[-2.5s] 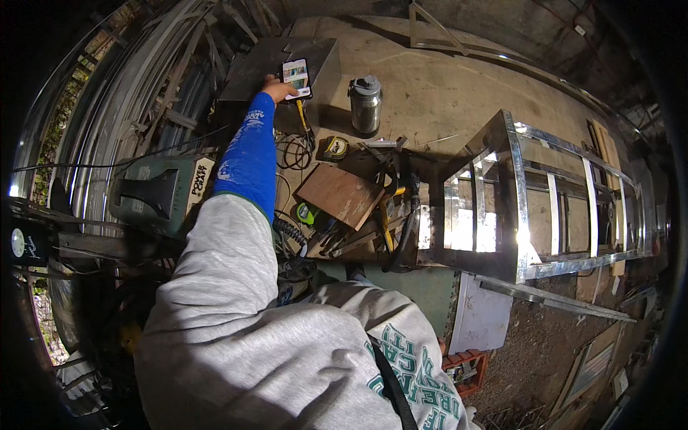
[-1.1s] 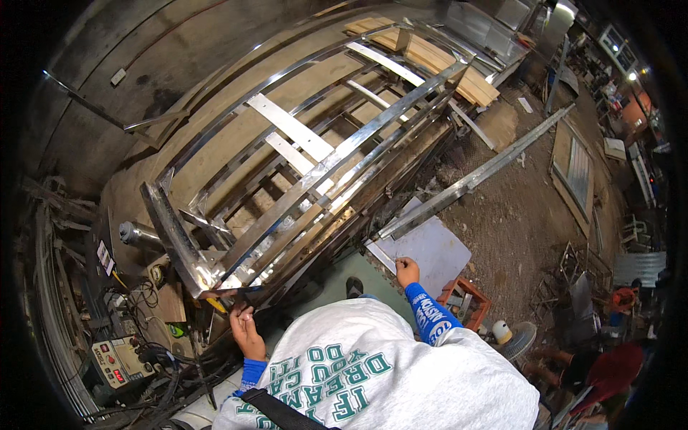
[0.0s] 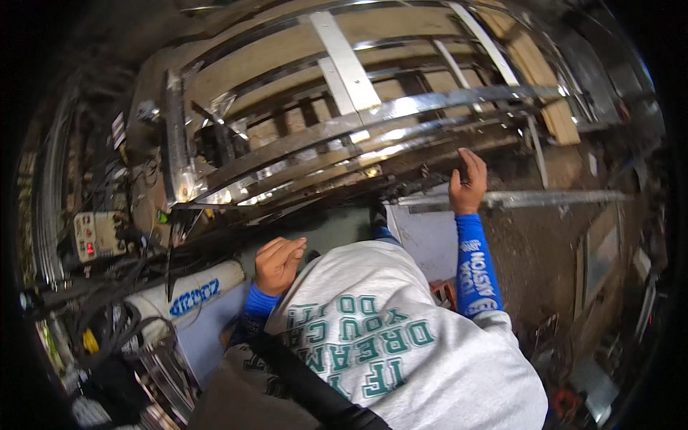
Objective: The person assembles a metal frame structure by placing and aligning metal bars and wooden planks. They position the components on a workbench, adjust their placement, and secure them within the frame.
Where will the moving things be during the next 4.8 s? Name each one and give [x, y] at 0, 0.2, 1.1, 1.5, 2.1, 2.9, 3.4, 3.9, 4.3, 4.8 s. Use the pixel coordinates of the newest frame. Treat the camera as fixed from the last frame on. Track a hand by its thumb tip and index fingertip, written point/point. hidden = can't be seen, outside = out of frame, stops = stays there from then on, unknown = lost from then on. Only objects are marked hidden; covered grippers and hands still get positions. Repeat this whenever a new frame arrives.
stainless steel tube frame: [349, 107] [349, 107] [338, 105] [351, 69] [366, 55] [367, 46] [369, 50] [390, 67] [372, 60] [354, 76]
left hand: [300, 253]/[300, 241] [313, 206]/[308, 184] [293, 148]/[291, 146] [263, 75]/[262, 67] [228, 12]/[227, 7] [225, 11]/[225, 2] [234, 27]/[237, 19] [228, 25]/[226, 17] [236, 37]/[228, 37] [266, 94]/[257, 80]
right hand: [455, 174]/[458, 157] [419, 145]/[409, 125] [409, 148]/[412, 139] [416, 114]/[422, 105] [408, 68]/[404, 46] [466, 92]/[471, 86] [470, 108]/[476, 102] [492, 117]/[495, 114] [483, 86]/[483, 82] [483, 76]/[483, 55]

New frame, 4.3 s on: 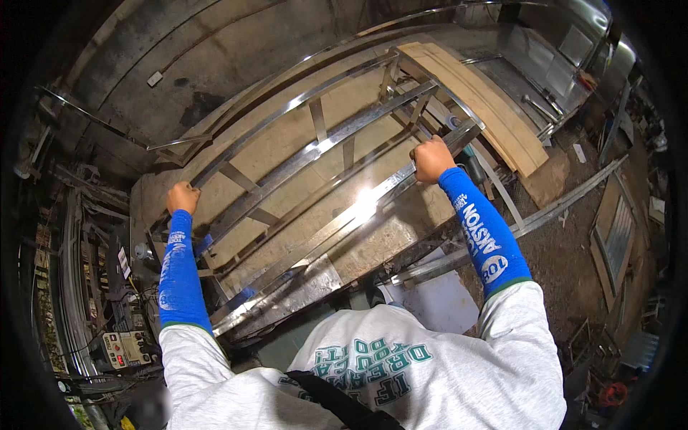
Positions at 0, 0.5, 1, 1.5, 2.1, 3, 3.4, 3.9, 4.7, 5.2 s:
stainless steel tube frame: [317, 177] [294, 197] [277, 222] [286, 224] [278, 216] [280, 213] [281, 155] [283, 147] [272, 159] [276, 143]
left hand: [196, 188]/[190, 188] [215, 271]/[207, 257] [268, 348]/[279, 350] [238, 337]/[232, 340] [220, 323]/[220, 327] [159, 286]/[157, 289] [148, 206]/[143, 212] [146, 175]/[141, 182] [152, 177]/[148, 188] [199, 185]/[202, 199]
right hand: [423, 170]/[423, 164] [422, 158]/[413, 136] [388, 202]/[400, 184] [386, 186]/[387, 181] [383, 182]/[384, 179] [401, 122]/[414, 133] [363, 70]/[379, 72] [376, 59]/[391, 61] [371, 73]/[375, 70] [406, 67]/[414, 71]

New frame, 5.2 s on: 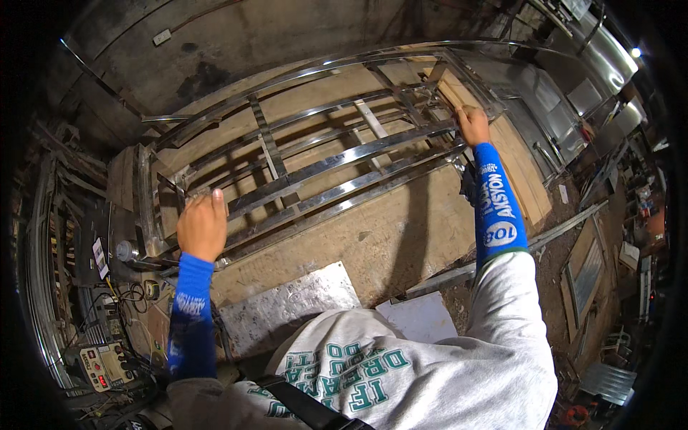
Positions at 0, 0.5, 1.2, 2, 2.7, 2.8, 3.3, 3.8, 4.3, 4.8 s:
stainless steel tube frame: [312, 156] [306, 160] [310, 155] [331, 167] [307, 163] [301, 169] [320, 179] [320, 179] [322, 164] [322, 157]
left hand: [215, 193]/[213, 208] [208, 190]/[207, 214] [193, 181]/[181, 173] [306, 334]/[293, 318] [321, 360]/[301, 344] [315, 370]/[293, 356] [304, 370]/[284, 356] [263, 303]/[244, 280] [227, 222]/[214, 202] [222, 217]/[216, 203]
right hand: [456, 104]/[460, 109] [456, 116]/[458, 117] [452, 108]/[450, 105] [468, 133]/[452, 142] [454, 107]/[448, 114] [460, 107]/[453, 116] [446, 182]/[436, 185] [377, 324]/[380, 315] [376, 351]/[381, 347] [376, 345]/[381, 339]

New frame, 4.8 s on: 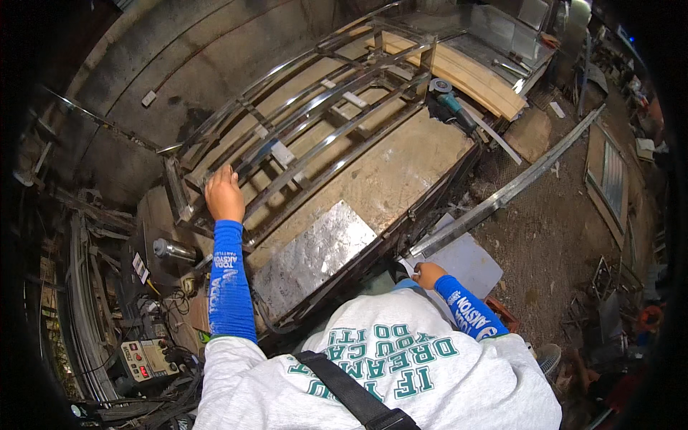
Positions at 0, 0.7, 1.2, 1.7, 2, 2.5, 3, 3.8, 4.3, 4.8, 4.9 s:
stainless steel tube frame: [306, 124] [295, 151] [298, 149] [287, 149] [287, 149] [279, 150] [275, 154] [280, 144] [267, 121] [302, 112] [302, 114]
metal try square: hidden hidden hidden hidden [220, 255] [218, 263] [197, 287] hidden hidden hidden hidden
left hand: [235, 175]/[228, 167] [229, 171]/[229, 179] [210, 171]/[213, 182] [184, 272]/[186, 272] [228, 263]/[228, 265] [235, 250]/[236, 251] [205, 271]/[208, 272] [173, 262]/[169, 259] [230, 233]/[225, 221] [223, 187]/[213, 194] [222, 189]/[212, 195]
right hand: [412, 279]/[417, 274] [411, 185]/[410, 188] [388, 165]/[385, 168] [310, 215]/[304, 216] [221, 199]/[200, 190] [229, 189]/[224, 181] [232, 187]/[225, 181] [222, 204]/[223, 199] [393, 86]/[391, 84] [400, 57]/[393, 65] [398, 57]/[394, 69]

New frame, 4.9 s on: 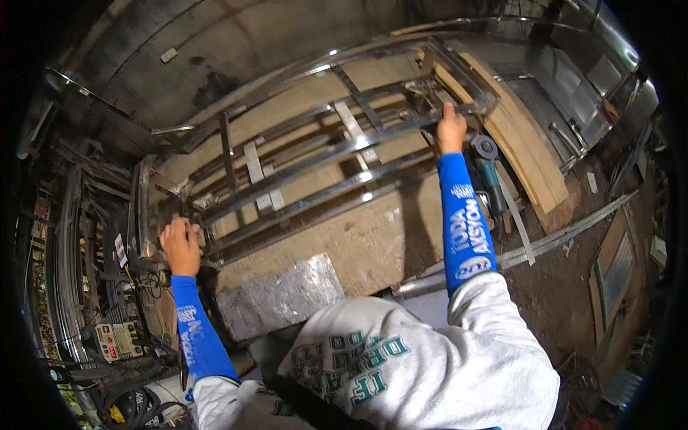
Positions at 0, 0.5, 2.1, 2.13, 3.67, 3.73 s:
stainless steel tube frame: [306, 150] [329, 147] [269, 113] [263, 113] [262, 189] [263, 188]
left hand: [198, 220]/[189, 221] [194, 236]/[186, 236] [165, 256]/[165, 251] [167, 259]/[166, 253] [215, 250]/[204, 250] [215, 250]/[204, 250]
right hand: [452, 103]/[442, 114] [448, 113]/[445, 125] [439, 11]/[445, 32] [437, 12]/[442, 33] [480, 109]/[484, 125] [479, 109]/[483, 124]

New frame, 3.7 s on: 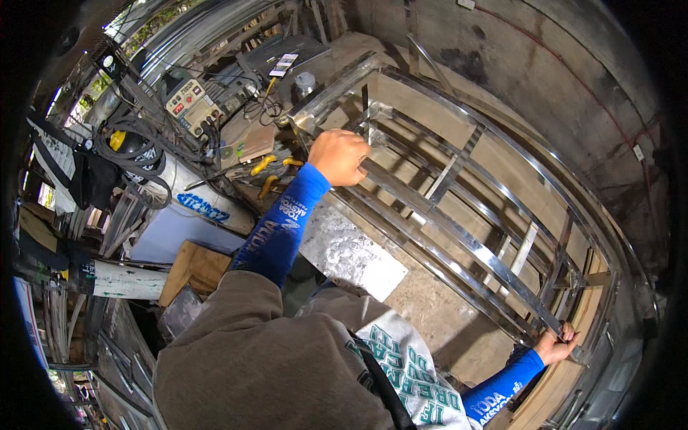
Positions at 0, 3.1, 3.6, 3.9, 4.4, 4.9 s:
stainless steel tube frame: [451, 193] [462, 215] stops
plywood plank with glue marks: hidden hidden [267, 292] [288, 284] [338, 281] [330, 285]
left hand: [361, 170]/[355, 160] [120, 301]/[178, 340] [173, 231]/[188, 225] [186, 227]/[196, 211] [201, 224]/[207, 210] [196, 255]/[208, 246]

